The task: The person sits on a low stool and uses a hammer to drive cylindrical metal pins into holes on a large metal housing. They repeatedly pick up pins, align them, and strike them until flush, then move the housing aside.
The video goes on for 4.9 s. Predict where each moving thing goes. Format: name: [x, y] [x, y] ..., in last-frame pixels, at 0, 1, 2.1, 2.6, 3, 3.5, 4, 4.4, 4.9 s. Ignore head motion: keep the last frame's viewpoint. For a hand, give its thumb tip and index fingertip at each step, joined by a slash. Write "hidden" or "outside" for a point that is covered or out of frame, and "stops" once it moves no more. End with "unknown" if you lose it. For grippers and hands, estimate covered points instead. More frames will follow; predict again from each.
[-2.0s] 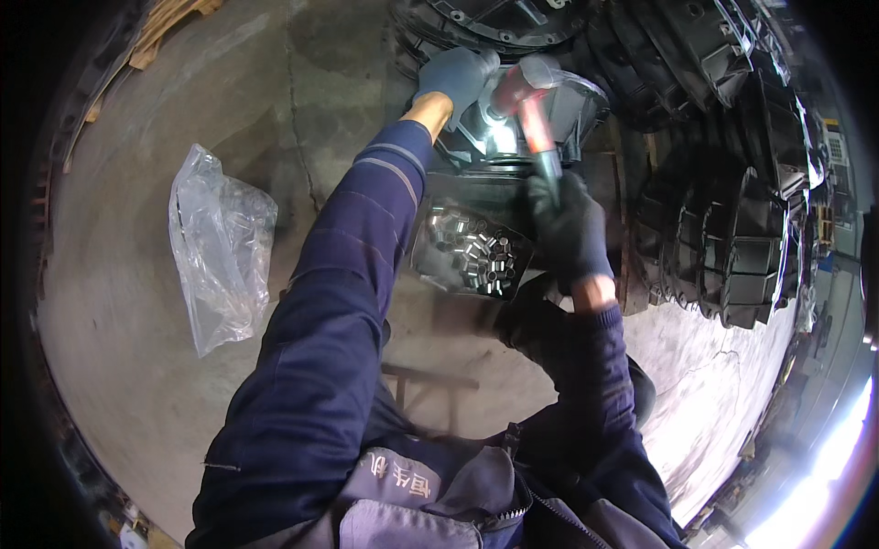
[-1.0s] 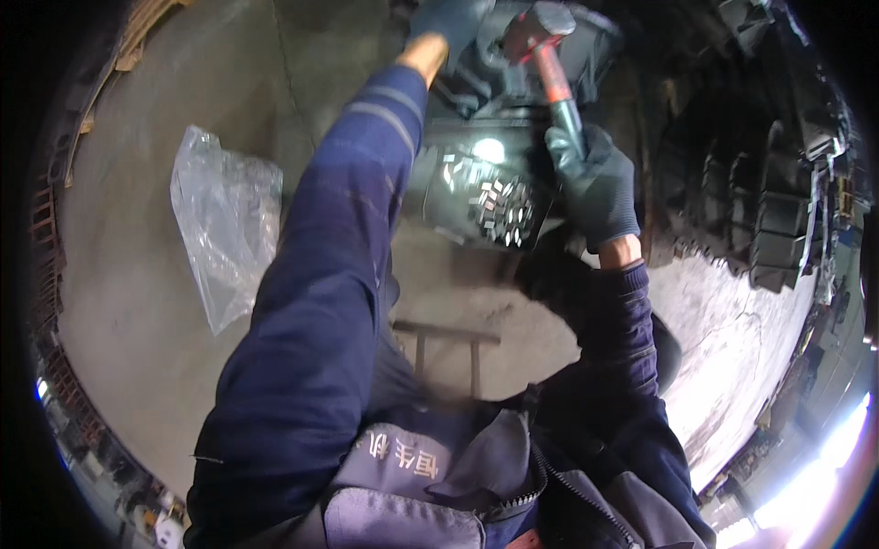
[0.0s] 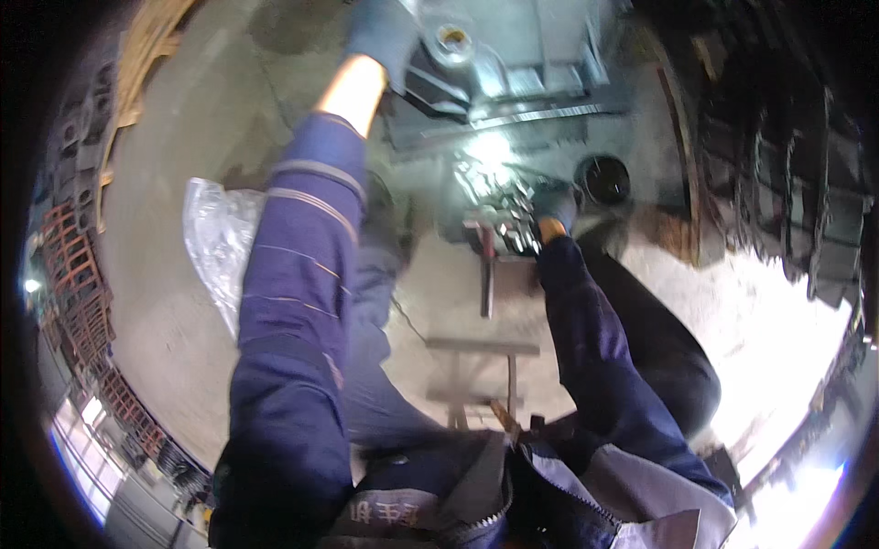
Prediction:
red-handled hammer: [488, 250] [488, 250] [493, 241] [544, 189] hidden hidden hidden hidden hidden
steel driver punch with a round head: hidden [512, 36] hidden [452, 40] stops
left hand: outside outside/[430, 6] outside outside/[431, 7] outside/[450, 10] outside/[436, 11] stops
right hand: [538, 186]/[543, 186] [551, 28]/[518, 4] [480, 283]/[483, 289] [528, 244]/[527, 248] [675, 69]/[674, 57] unknown

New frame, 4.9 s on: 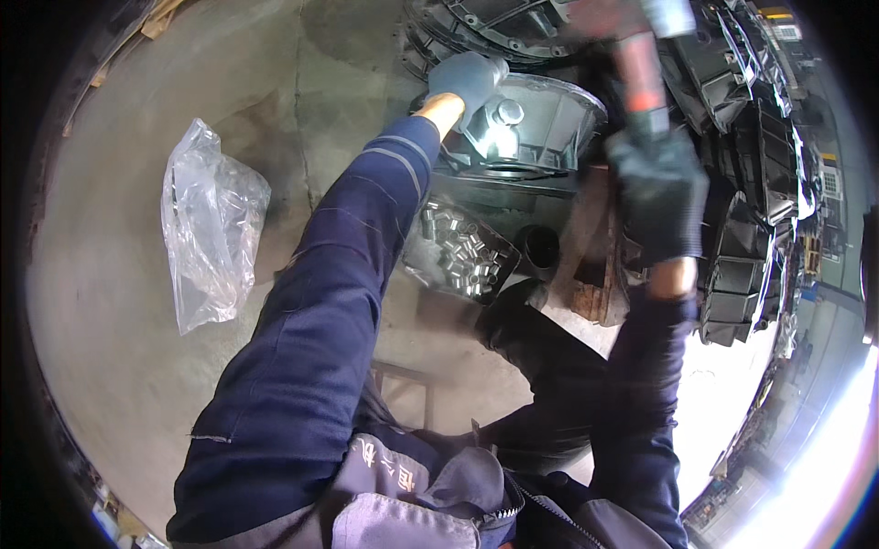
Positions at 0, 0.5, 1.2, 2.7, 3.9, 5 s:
red-handled hammer: [640, 75] [638, 87] [834, 148] [762, 81] [790, 162] [450, 275]
left hand: [499, 65]/[480, 79] [497, 63]/[479, 79] [502, 69]/[485, 83] [503, 74]/[489, 83] [499, 75]/[488, 82] [458, 76]/[442, 83]
right hand: [624, 154]/[632, 146] [630, 163]/[643, 155] [736, 132]/[733, 130] [703, 128]/[708, 136] [673, 155]/[676, 155] [511, 169]/[542, 149]

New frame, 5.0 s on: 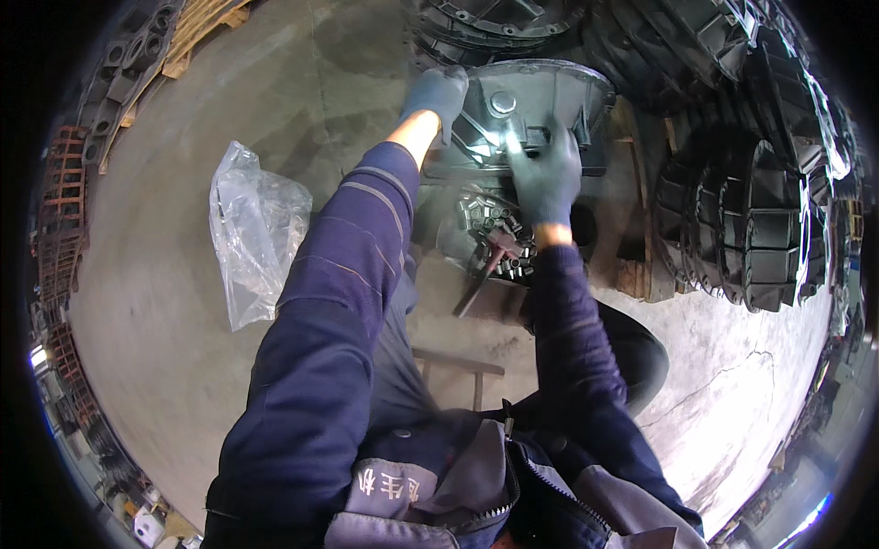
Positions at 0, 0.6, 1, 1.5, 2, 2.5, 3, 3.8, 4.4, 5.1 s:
large gray metal housing: [525, 115] [526, 112] [531, 110] [531, 115] [541, 106] [526, 125] [513, 137] [531, 118] [538, 122] [538, 122]
hollow cylindrical metal pin: hidden hidden hidden hidden hidden hidden hidden [544, 210] [625, 169] [628, 173]
left hand: [459, 68]/[449, 78] [453, 70]/[441, 85] [461, 79]/[451, 77] [468, 54]/[453, 68] [567, 47]/[527, 59] [511, 44]/[488, 64] [496, 38]/[479, 58] [506, 45]/[480, 58] [615, 171]/[627, 173] [620, 170]/[627, 165]
right hand: [521, 145]/[548, 122] [497, 204]/[510, 201] [515, 157]/[502, 150] [557, 152]/[530, 143] [581, 151]/[544, 132] [565, 202]/[554, 199] [535, 246]/[544, 252] [550, 209]/[555, 210] [616, 184]/[636, 162] [617, 183]/[631, 159]

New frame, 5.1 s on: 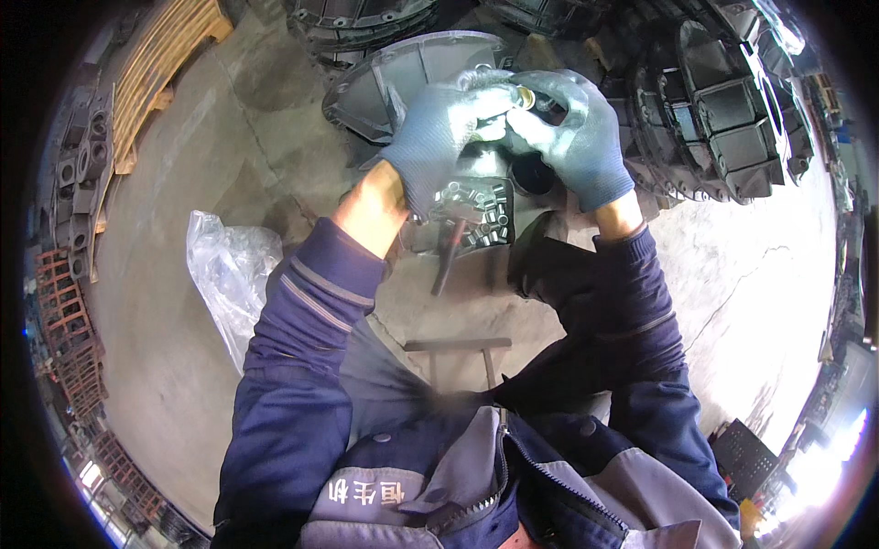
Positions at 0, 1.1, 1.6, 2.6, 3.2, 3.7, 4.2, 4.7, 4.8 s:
hollow cylindrical metal pin: [522, 97] [523, 107] [524, 113] [539, 172] [528, 178] [531, 179] [549, 101] [499, 64] [497, 65]
left hand: [507, 98]/[519, 91] [505, 110]/[512, 80] [508, 113]/[516, 83] [437, 31]/[396, 57] [439, 32]/[395, 58] [441, 29]/[397, 59] [433, 28]/[407, 44] stops
right hand: [515, 113]/[522, 83] [525, 115]/[521, 89] [527, 121]/[519, 95] [533, 176]/[541, 168] [524, 182]/[534, 181] [529, 184]/[536, 183] [547, 105]/[553, 96] [503, 71]/[510, 61] [505, 69]/[508, 60]

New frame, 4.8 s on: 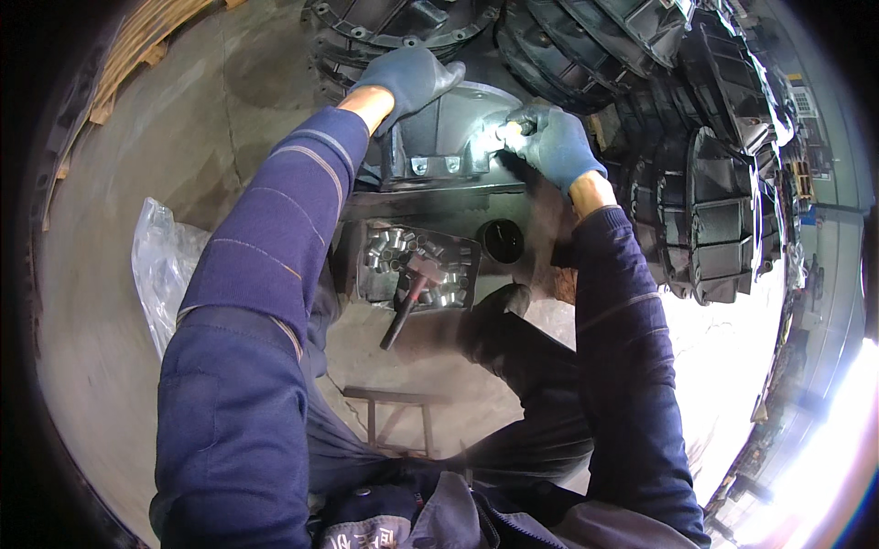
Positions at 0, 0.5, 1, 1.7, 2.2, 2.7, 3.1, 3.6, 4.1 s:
red-handled hammer: [413, 291] [413, 291] [413, 291] [413, 291] [413, 291] [411, 291] [448, 287] [583, 147] [589, 130]
right hand: [515, 137]/[519, 126] [509, 138]/[522, 132] [503, 143]/[512, 130] [500, 142]/[503, 121] [472, 259]/[489, 254] [387, 318]/[381, 325] [428, 315]/[422, 314] [552, 218]/[558, 216] [553, 195]/[560, 203]

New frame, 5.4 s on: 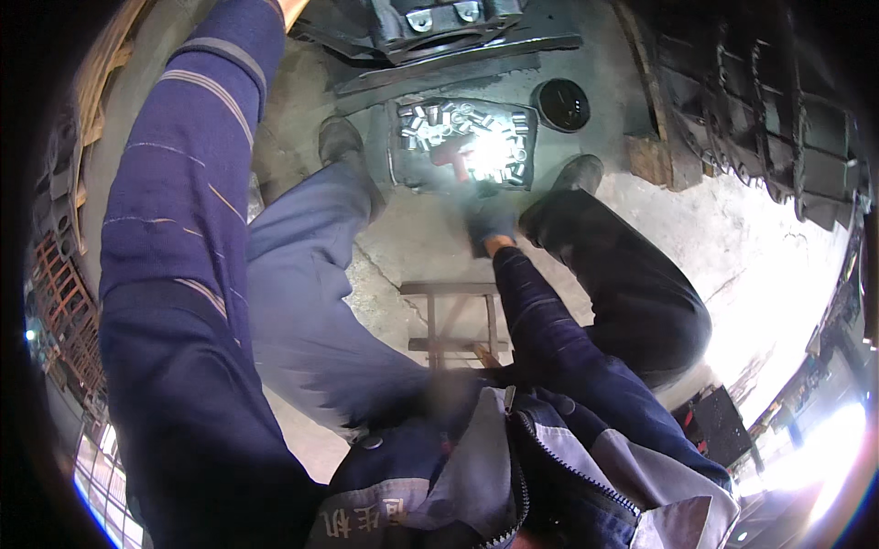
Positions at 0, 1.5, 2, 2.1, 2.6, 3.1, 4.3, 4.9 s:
steel driver punch with a round head: hidden [545, 51] outside outside outside stops
right hand: [462, 186]/[475, 187] [535, 53]/[545, 50] outside outside outside [461, 208]/[455, 213] unknown

